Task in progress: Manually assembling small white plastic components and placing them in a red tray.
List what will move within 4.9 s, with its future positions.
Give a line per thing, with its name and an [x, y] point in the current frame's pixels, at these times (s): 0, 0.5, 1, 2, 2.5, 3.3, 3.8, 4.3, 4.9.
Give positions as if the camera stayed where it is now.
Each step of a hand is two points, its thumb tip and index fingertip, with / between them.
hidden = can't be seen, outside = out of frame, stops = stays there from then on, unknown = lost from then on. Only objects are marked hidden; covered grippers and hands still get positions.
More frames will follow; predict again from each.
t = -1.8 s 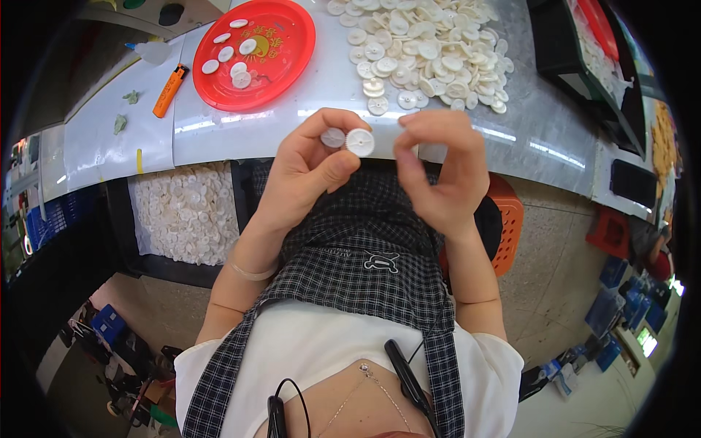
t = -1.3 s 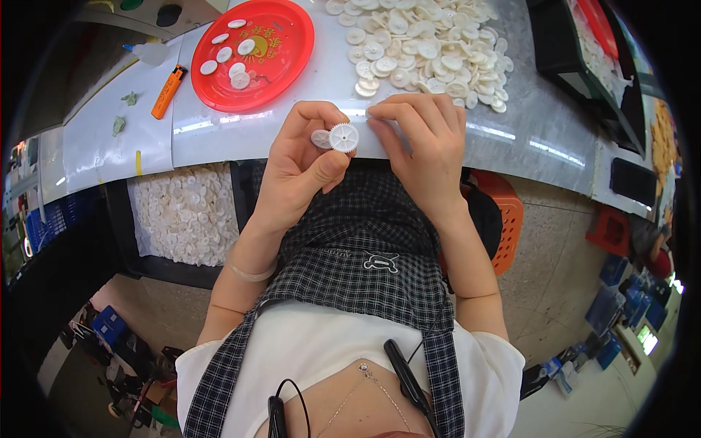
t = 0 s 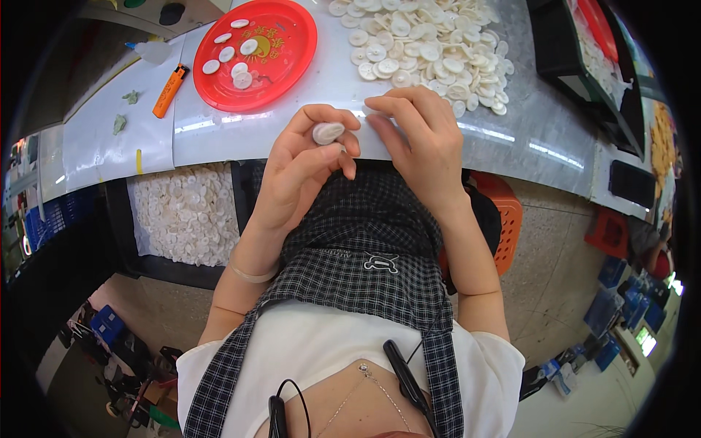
bunch of white plastic gears: [326, 135] [334, 136] [333, 134] [349, 163] [354, 151] [345, 139] [345, 154] [343, 158] [348, 154]
white plastic gear: hidden [376, 115] [360, 118] [359, 127] [361, 135] hidden hidden hidden hidden
white plastic gear: hidden hidden hidden [410, 126] [389, 140] [365, 134] hidden hidden hidden
white plastic gear: hidden hidden hidden hidden hidden [405, 127] [405, 149] [374, 149] [357, 149]
white plastic gear: hidden hidden hidden hidden hidden [408, 107] [408, 107] [407, 109] [395, 150]
left hand: [335, 133]/[343, 116] [376, 138]/[365, 103] [359, 125]/[368, 111] [356, 126]/[391, 119] [392, 160]/[394, 119] [366, 148]/[375, 127] [375, 147]/[378, 138] [373, 160]/[390, 139] [380, 166]/[371, 135]
right hand: [380, 120]/[377, 104] [392, 116]/[404, 91] [373, 136]/[379, 116] [418, 135]/[427, 125] [403, 146]/[417, 110] [406, 136]/[411, 121] [394, 161]/[421, 129] [412, 130]/[411, 105] [394, 163]/[402, 136]

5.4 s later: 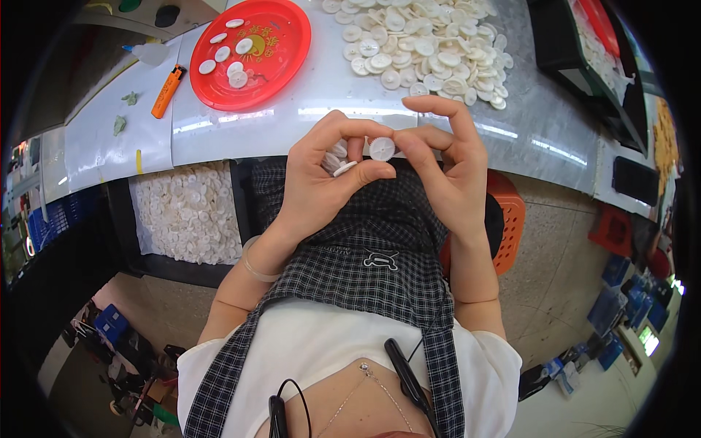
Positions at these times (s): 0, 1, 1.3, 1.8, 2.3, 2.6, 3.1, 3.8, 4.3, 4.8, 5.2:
bunch of white plastic gears: [337, 160] [345, 148] [356, 171] [342, 155] [322, 162] [320, 160] [310, 149] [323, 153] [259, 111] [323, 151] [296, 148]
white plastic gear: [381, 149] [348, 133] hidden hidden hidden hidden hidden hidden hidden hidden hidden
white plastic gear: [418, 91] [395, 123] [385, 136] [349, 134] hidden hidden hidden hidden hidden hidden hidden
white plastic gear: hidden hidden hidden hidden [406, 123] [408, 119] [394, 114] [362, 144] [298, 86] [260, 29] [260, 29]
white plastic gear: hidden hidden hidden hidden [382, 92] [382, 92] [382, 92] [382, 92] [371, 112] [358, 136] [338, 136]
left hand: [393, 172]/[384, 134] [340, 113]/[365, 117] [356, 118]/[398, 135] [329, 107]/[369, 125] [313, 102]/[308, 151] [313, 101]/[306, 150] [338, 122]/[314, 146] [380, 170]/[361, 144] [319, 106]/[300, 82] [353, 143]/[374, 130] [356, 159]/[342, 119]
right hand: [401, 140]/[409, 105] [395, 142]/[411, 108] [388, 157]/[418, 105] [407, 115]/[415, 87] [402, 139]/[411, 128] [404, 125]/[412, 111] [397, 123]/[410, 107] [393, 132]/[398, 112] [397, 117]/[398, 110] [376, 145]/[388, 137] [370, 133]/[359, 104]

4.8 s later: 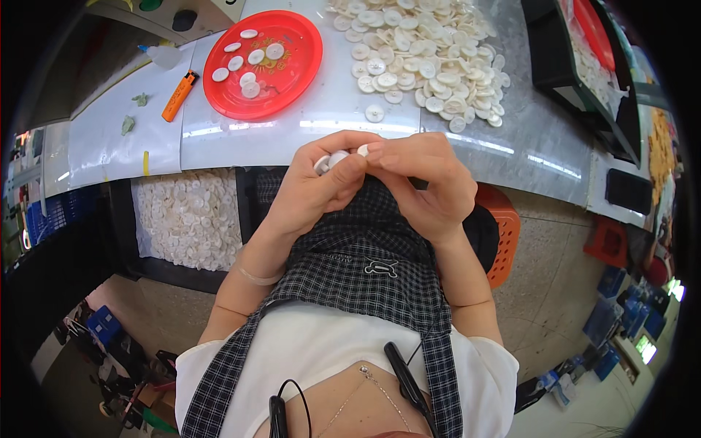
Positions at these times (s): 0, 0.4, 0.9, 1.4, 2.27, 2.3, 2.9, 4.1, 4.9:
bunch of white plastic gears: [331, 163] [306, 160] [262, 136] [318, 160] [316, 167] [319, 165] [340, 165] [329, 159] [219, 108]
white plastic gear: [365, 150] [346, 149] [298, 109] [275, 66] stops
white plastic gear: [375, 113] [372, 123] [370, 135] [367, 147] hidden hidden hidden hidden hidden
white plastic gear: hidden hidden hidden hidden [384, 124] [384, 123] [370, 146] [341, 139] hidden
white plastic gear: hidden hidden hidden hidden [380, 110] [380, 110] [380, 110] [362, 144] [256, 56]
left hand: [360, 157]/[379, 145] [362, 172]/[350, 134] [320, 131]/[307, 101] [370, 165]/[369, 130] [321, 128]/[335, 130] [325, 129]/[339, 129] [378, 166]/[378, 132] [371, 163]/[363, 131] [239, 83]/[240, 70]
right hand: [381, 159]/[392, 152] [374, 148]/[365, 120] [378, 176]/[376, 169] [377, 140]/[390, 114] [394, 128]/[398, 106] [394, 129]/[401, 106] [395, 129]/[401, 102] [383, 130]/[386, 94] [314, 198]/[310, 179]

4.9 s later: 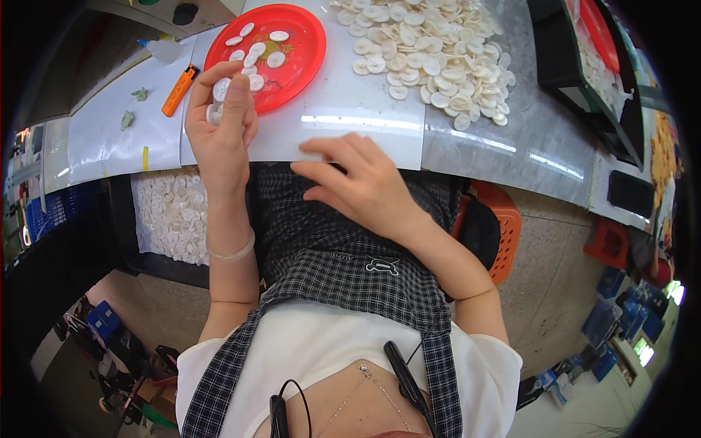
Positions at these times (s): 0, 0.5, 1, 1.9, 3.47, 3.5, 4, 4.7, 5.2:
bunch of white plastic gears: [219, 102] [240, 124] [315, 156] [331, 174] [323, 163] [320, 162] [319, 151] [338, 166] [335, 164]
white plastic gear: hidden hidden [387, 179] [365, 172] hidden hidden hidden hidden hidden
white plastic gear: hidden hidden hidden [394, 92] [359, 153] [356, 151] [342, 139] hidden hidden
white plastic gear: hidden hidden hidden hidden hidden hidden hidden [389, 163] [375, 159]
white plastic gear: hidden hidden hidden hidden hidden hidden [393, 116] [393, 116] [388, 134]
left hand: [241, 77]/[241, 64] [252, 90]/[264, 78] [327, 137]/[342, 130] [384, 212]/[374, 163] [374, 173]/[367, 139] [371, 171]/[365, 137] [355, 153]/[353, 126] [384, 185]/[378, 150] [384, 180]/[380, 144]
right hand: [316, 194]/[313, 175] [387, 167]/[393, 150] [389, 191]/[389, 174] [395, 143]/[397, 110] [370, 109]/[365, 74] [373, 114]/[367, 81] [399, 148]/[405, 125] [402, 159]/[414, 133] [399, 150]/[396, 124]

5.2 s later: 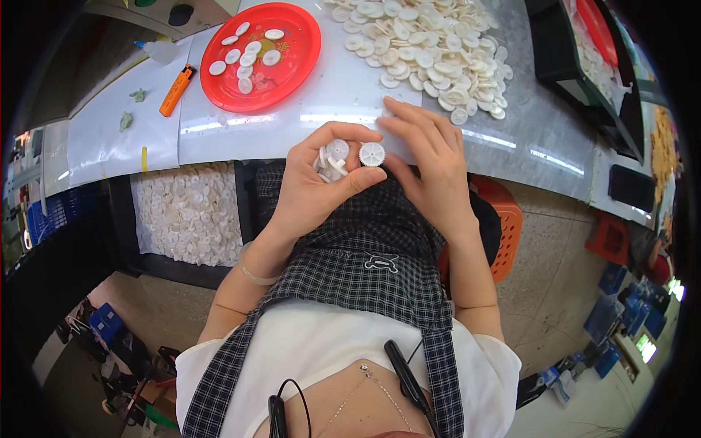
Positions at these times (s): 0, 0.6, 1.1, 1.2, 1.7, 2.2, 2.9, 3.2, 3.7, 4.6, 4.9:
bunch of white plastic gears: [332, 160] [333, 161] [325, 160] [325, 158] [326, 150] [330, 158] [226, 100] [153, 155] hidden hidden hidden
white plastic gear: [371, 154] [335, 148] hidden hidden hidden hidden hidden hidden hidden hidden hidden
white plastic gear: [384, 129] [378, 153] [364, 150] [363, 147] [343, 134] hidden hidden hidden hidden hidden hidden
white plastic gear: hidden hidden hidden hidden [373, 152] [370, 151] [268, 74] hidden hidden hidden hidden
white plastic gear: hidden hidden hidden hidden hidden hidden hidden hidden hidden [460, 119] [438, 126]
left hand: [381, 176]/[376, 140] [383, 174]/[377, 137] [375, 170]/[370, 134] [373, 168]/[368, 130] [366, 159]/[360, 119] [381, 172]/[370, 136] [274, 89]/[257, 56] [179, 139]/[170, 125] [234, 209]/[227, 170] [335, 123]/[373, 111] [345, 130]/[373, 122]
right hand: [396, 145]/[393, 119] [393, 143]/[410, 111] [388, 125]/[393, 89] [386, 129]/[390, 95] [384, 166]/[387, 148] [395, 129]/[405, 105] [379, 118]/[380, 94] [363, 109]/[355, 81] [367, 102]/[370, 96] [446, 121]/[458, 108] [421, 119]/[425, 110]

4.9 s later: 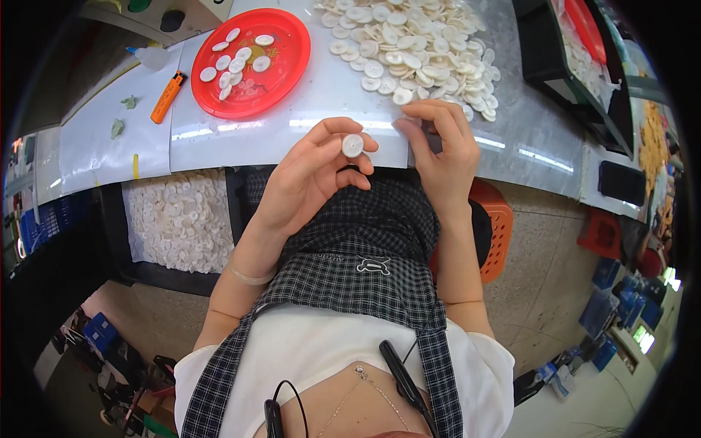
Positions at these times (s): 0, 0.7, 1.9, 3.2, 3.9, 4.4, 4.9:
white plastic gear: [352, 145] [355, 169] [319, 152] [324, 162] [330, 158] hidden hidden
white plastic gear: [426, 128] [359, 155] [253, 51] stops
white plastic gear: hidden [356, 116] [339, 141] [325, 154] hidden hidden hidden
white plastic gear: hidden hidden hidden [362, 154] [333, 144] [331, 157] [326, 156]
white plastic gear: hidden hidden hidden hidden [377, 131] [359, 151] [354, 149]
left hand: [333, 135]/[361, 126] [335, 133]/[378, 135] [339, 151]/[346, 130] [372, 174]/[368, 136] [360, 161]/[357, 131] [367, 168]/[366, 149] [366, 169]/[359, 148]
right hand: [409, 122]/[413, 113] [380, 137]/[372, 116] [349, 156]/[353, 142] [380, 144]/[389, 115] [383, 143]/[386, 127] [395, 141]/[404, 111] [385, 140]/[382, 127]

